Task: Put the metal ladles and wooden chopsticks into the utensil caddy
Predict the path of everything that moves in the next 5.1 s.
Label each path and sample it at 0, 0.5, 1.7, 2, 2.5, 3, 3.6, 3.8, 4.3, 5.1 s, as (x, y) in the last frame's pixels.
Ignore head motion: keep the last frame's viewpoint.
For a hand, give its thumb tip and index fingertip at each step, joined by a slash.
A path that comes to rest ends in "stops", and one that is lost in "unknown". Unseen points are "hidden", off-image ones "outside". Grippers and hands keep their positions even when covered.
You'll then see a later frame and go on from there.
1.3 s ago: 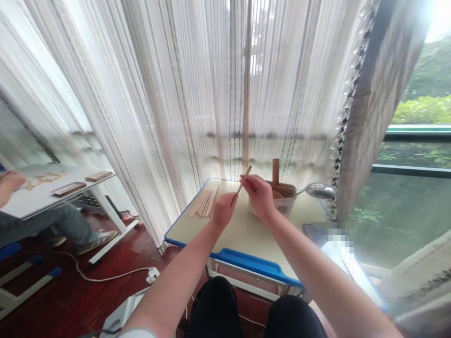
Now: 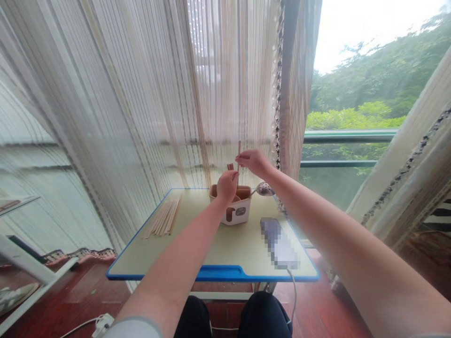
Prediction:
dark wooden chopstick: hidden hidden hidden hidden hidden (183, 219) (183, 210) (179, 212) (180, 208) (201, 174)
left hand: (238, 173)/(240, 173) (233, 171)/(231, 166) (223, 177)/(219, 167) (185, 194)/(181, 187) (162, 224)/(165, 215) (160, 225)/(163, 217) (163, 223)/(161, 213) (171, 220)/(167, 211) (175, 221)/(176, 217) (206, 196)/(207, 193)
right hand: (236, 158)/(238, 163) (234, 170)/(238, 171) unknown

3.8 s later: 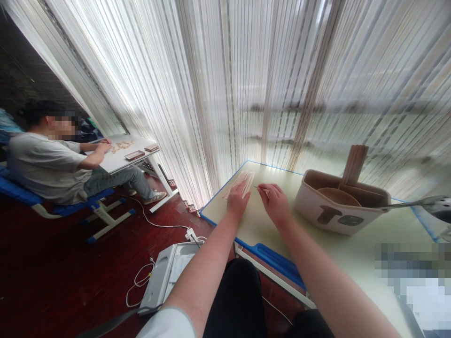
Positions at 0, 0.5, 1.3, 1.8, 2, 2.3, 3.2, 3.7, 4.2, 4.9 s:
dark wooden chopstick: (264, 189) (263, 184) (318, 151) (420, 128) (430, 133) (406, 152) (371, 172) (366, 169) hidden hidden
left hand: (249, 192)/(247, 182) (253, 194)/(254, 191) (307, 183)/(305, 179) (376, 174)/(374, 170) (376, 175)/(372, 176) (383, 174)/(375, 170) (362, 159)/(358, 154) (365, 161)/(361, 158) (309, 157)/(305, 153) (234, 196)/(238, 189)
right hand: (259, 192)/(257, 188) (263, 187)/(262, 183) (331, 137)/(320, 137) outside/(446, 101) outside (432, 131)/(425, 133) (371, 175)/(368, 176) (369, 173)/(369, 176) unknown

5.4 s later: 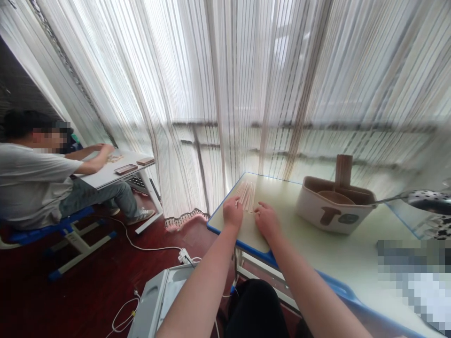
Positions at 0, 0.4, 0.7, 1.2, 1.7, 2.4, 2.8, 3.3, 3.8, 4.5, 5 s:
light wooden chopstick: (253, 198) (258, 200) (271, 202) (274, 196) (272, 197) (267, 197) (265, 199) (276, 186) (327, 167) (321, 180) (322, 186)
left hand: (237, 202)/(239, 197) (238, 202)/(240, 198) (239, 202)/(241, 199) (253, 204)/(254, 202) (275, 202)/(275, 200) (273, 204)/(272, 201) (270, 201)/(267, 200) (282, 196)/(279, 196) (332, 175)/(326, 174) (323, 184)/(319, 183) (324, 185)/(322, 183)
right hand: (257, 213)/(252, 210) (260, 214)/(260, 214) (274, 216)/(272, 213) (281, 219)/(276, 215) (273, 219)/(269, 220) (276, 219)/(269, 219) (275, 219)/(270, 216) (285, 215)/(280, 212) (359, 194)/(351, 183) (358, 192)/(351, 186) (351, 192)/(343, 187)

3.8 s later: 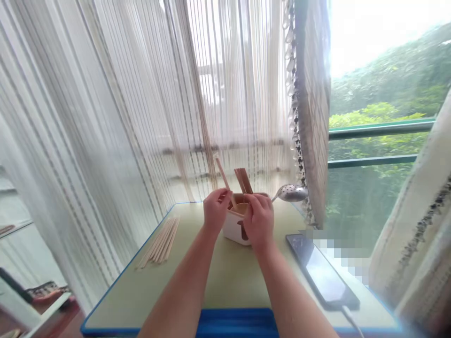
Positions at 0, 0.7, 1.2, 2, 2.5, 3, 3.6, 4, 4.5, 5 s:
light wooden chopstick: (226, 184) (227, 197) (231, 202) stops
light wooden chopstick: hidden hidden hidden hidden hidden hidden (201, 222) (202, 235) stops
left hand: (231, 191)/(229, 190) (230, 201)/(229, 200) (231, 201)/(230, 199) (175, 233)/(173, 227) (175, 244)/(173, 243) (178, 242)/(175, 243) (192, 235)/(192, 236) (198, 244)/(199, 244) (198, 250)/(199, 250) (198, 257)/(201, 249)
right hand: (252, 203)/(245, 195) (252, 201)/(248, 196) (248, 202)/(244, 200) (204, 246)/(199, 236) (204, 254)/(198, 241) (206, 249)/(201, 244) (210, 237)/(206, 231) (210, 236)/(205, 220) (210, 234)/(201, 223) (210, 235)/(200, 223)

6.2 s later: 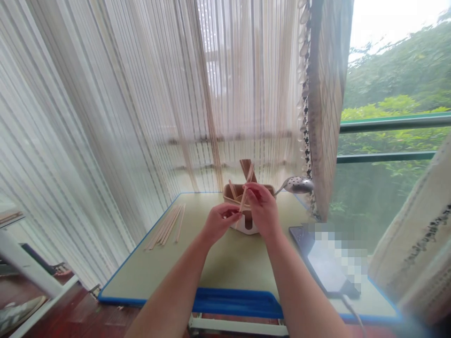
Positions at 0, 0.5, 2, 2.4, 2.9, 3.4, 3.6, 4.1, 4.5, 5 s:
light wooden chopstick: (245, 194) (248, 195) (230, 196) (229, 197) (233, 197) (233, 196) (234, 196) (234, 196) (233, 194) (230, 193)
left hand: (242, 216)/(242, 212) (245, 220)/(244, 219) (224, 189)/(223, 186) (227, 192)/(226, 190) (232, 185)/(230, 184) (232, 191)/(234, 189) (234, 191)/(236, 190) (233, 192)/(232, 190) (230, 191)/(235, 190) (183, 222)/(186, 217)
right hand: (250, 191)/(246, 187) (252, 190)/(251, 182) (237, 199)/(235, 199) (236, 200)/(235, 200) (238, 199)/(236, 201) (238, 200)/(238, 204) (238, 200)/(238, 205) (239, 200)/(238, 202) (238, 201)/(237, 201) (216, 225)/(207, 213)

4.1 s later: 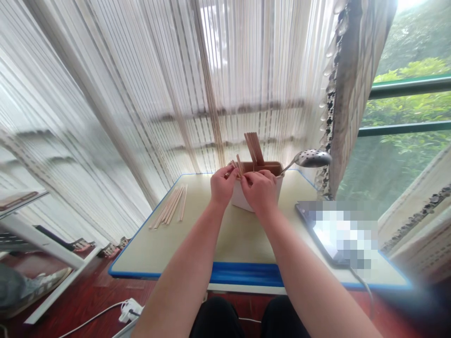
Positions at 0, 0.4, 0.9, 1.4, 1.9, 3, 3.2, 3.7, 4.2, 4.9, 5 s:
light wooden chopstick: (184, 203) (184, 203) (188, 197) (192, 191) (195, 185) (206, 199) (208, 201) (259, 133) (252, 163) (249, 161) (249, 161)
left hand: (238, 169)/(236, 167) (234, 167)/(239, 166) (187, 201)/(189, 196) (181, 210)/(182, 209) (193, 200)/(194, 196) (211, 221)/(213, 215) (215, 223)/(218, 217) (232, 167)/(231, 162) (239, 153)/(237, 155) (245, 151)/(243, 148) (246, 153)/(245, 149)
right hand: (245, 176)/(243, 179) (244, 178)/(242, 178) (221, 202)/(210, 190) (218, 214)/(209, 208) (216, 208)/(213, 205) (210, 206)/(208, 202) (211, 205)/(208, 203) (255, 146)/(250, 144) (255, 170)/(249, 171) (251, 175)/(247, 174) (251, 175)/(247, 174)

